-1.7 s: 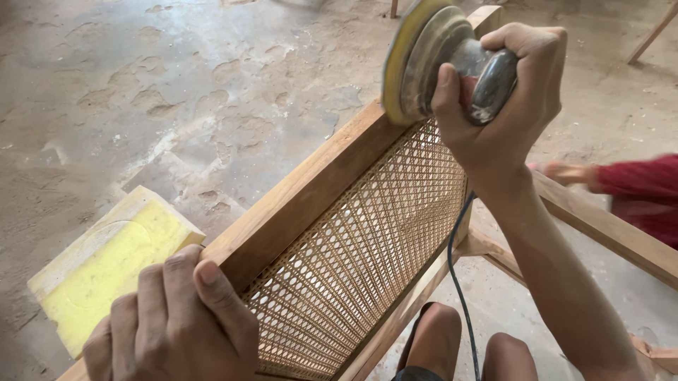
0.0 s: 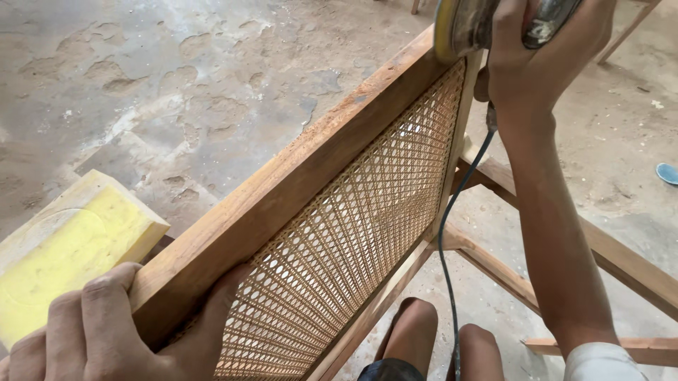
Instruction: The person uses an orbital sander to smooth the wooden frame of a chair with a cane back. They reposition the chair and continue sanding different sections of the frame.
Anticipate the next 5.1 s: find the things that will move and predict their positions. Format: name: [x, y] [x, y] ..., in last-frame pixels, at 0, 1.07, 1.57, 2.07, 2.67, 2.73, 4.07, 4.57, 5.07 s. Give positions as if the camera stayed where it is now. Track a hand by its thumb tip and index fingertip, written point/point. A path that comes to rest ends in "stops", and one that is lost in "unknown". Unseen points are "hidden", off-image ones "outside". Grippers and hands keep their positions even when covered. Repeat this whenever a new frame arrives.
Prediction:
orbital sander with yellow pad: [487, 21] [593, 136] [571, 183] [551, 226] [547, 219] [547, 220] [569, 202] [550, 153] [493, 88]
wooden chair with cane back: [355, 233] hidden [314, 342] outside outside outside outside [323, 355] outside
right hand: [518, 1]/outside [583, 123]/[633, 86] unknown

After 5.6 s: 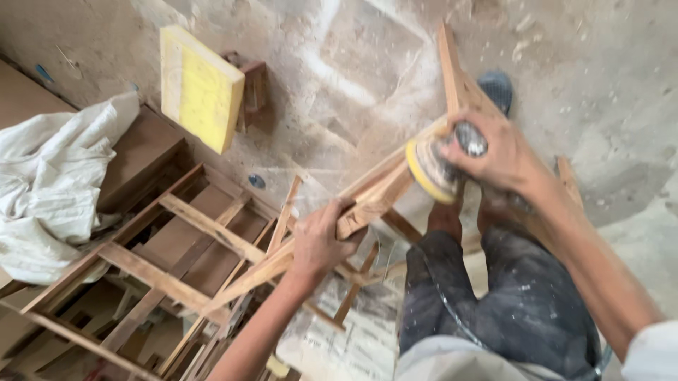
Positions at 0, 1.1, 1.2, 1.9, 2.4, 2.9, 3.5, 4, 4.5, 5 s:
orbital sander with yellow pad: [445, 159] [438, 134] [428, 144] [361, 193] [368, 181] [376, 186] [311, 220] [339, 194] [361, 181] [340, 205]
wooden chair with cane back: [371, 201] [376, 194] [376, 190] [326, 215] stops
left hand: [365, 229]/[353, 205] [363, 215]/[348, 197] [366, 214]/[346, 200] [390, 296]/[348, 282] [324, 297]/[311, 278] [301, 298]/[303, 284] [290, 296]/[293, 271] [316, 196]/[317, 173] [345, 187]/[358, 161] [315, 183]/[321, 155]
right hand: [438, 152]/[446, 129] [438, 122]/[446, 109] [432, 133]/[442, 116] [351, 197]/[366, 152] [350, 181]/[362, 140] [353, 184]/[368, 151] [298, 221]/[294, 198] [340, 194]/[329, 165] [380, 195]/[371, 154] [351, 209]/[324, 179]

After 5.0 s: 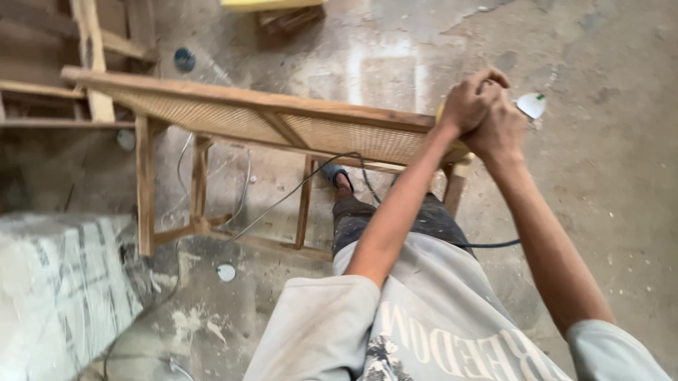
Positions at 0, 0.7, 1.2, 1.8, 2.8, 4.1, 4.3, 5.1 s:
orbital sander with yellow pad: [461, 114] [282, 83] [140, 65] [145, 49] [287, 96] [308, 184] [271, 162] [305, 216]
long air hose: [373, 190] [373, 190] [373, 190] [373, 190] [294, 207] [243, 203] stops
left hand: [494, 88]/[503, 82] [293, 53]/[305, 48] [126, 28]/[137, 26] [114, 11]/[128, 10] [322, 200]/[320, 198] [285, 293]/[288, 292] [258, 272]/[260, 271] [245, 288]/[251, 283]
right hand: [460, 122]/[483, 94] [289, 87]/[296, 66] [152, 63]/[145, 36] [167, 55]/[156, 36] [290, 104]/[275, 68] [289, 192]/[304, 184] [267, 170]/[271, 157] [293, 218]/[291, 202]

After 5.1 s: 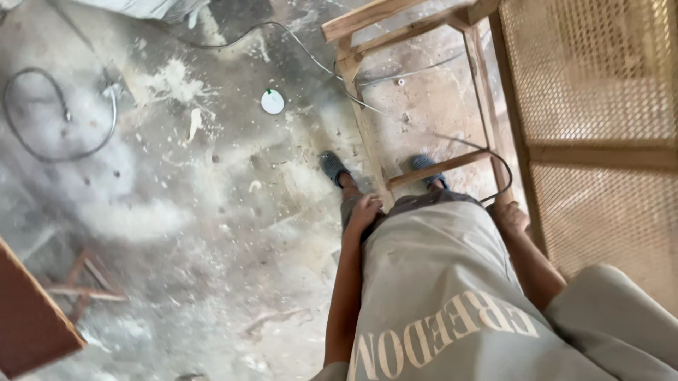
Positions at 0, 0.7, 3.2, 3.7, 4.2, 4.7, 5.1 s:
orbital sander with yellow pad: [500, 215] [426, 265] hidden [358, 320] [386, 172] [359, 18] outside
long air hose: [482, 150] [482, 150] [213, 252] [234, 204] [310, 56] stops
left hand: [382, 191]/[381, 187] [217, 171]/[219, 173] [112, 236]/[112, 220] [201, 226]/[202, 210] [236, 92]/[232, 73] outside outside
right hand: [489, 202]/[500, 189] [420, 260]/[449, 259] unknown

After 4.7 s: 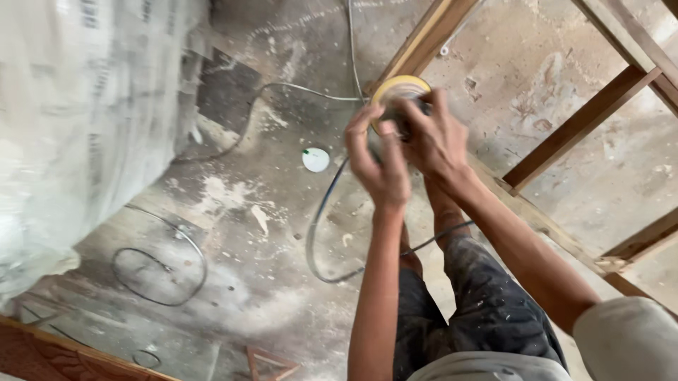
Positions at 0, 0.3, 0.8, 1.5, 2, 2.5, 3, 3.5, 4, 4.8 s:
orbital sander with yellow pad: [402, 106] [417, 24] outside outside [482, 54] [379, 101] [379, 32] outside outside outside
left hand: [385, 125]/[376, 112] outside unknown
right hand: [396, 131]/[399, 101] [429, 49]/[436, 19] outside outside [481, 70]/[497, 55] [413, 107]/[413, 105] [376, 52]/[400, 12] outside [396, 146]/[389, 147] [480, 78]/[455, 84]

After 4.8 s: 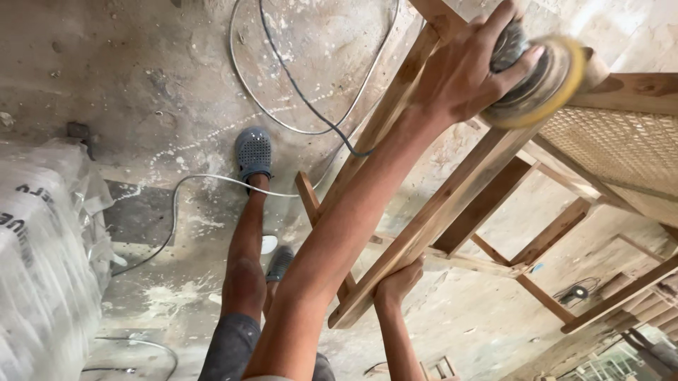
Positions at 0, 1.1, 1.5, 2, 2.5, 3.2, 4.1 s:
orbital sander with yellow pad: [530, 74] [508, 115] [522, 85] [493, 102] [394, 216] [353, 312] [380, 270]
left hand: [531, 57]/[518, 11] [512, 121]/[492, 70] [509, 99]/[499, 48] [470, 126]/[502, 66] [382, 222]/[409, 203] [343, 279]/[346, 299] [352, 274]/[353, 271]
right hand: [425, 254]/[401, 246] [388, 247]/[402, 239] [392, 264]/[376, 265] unknown

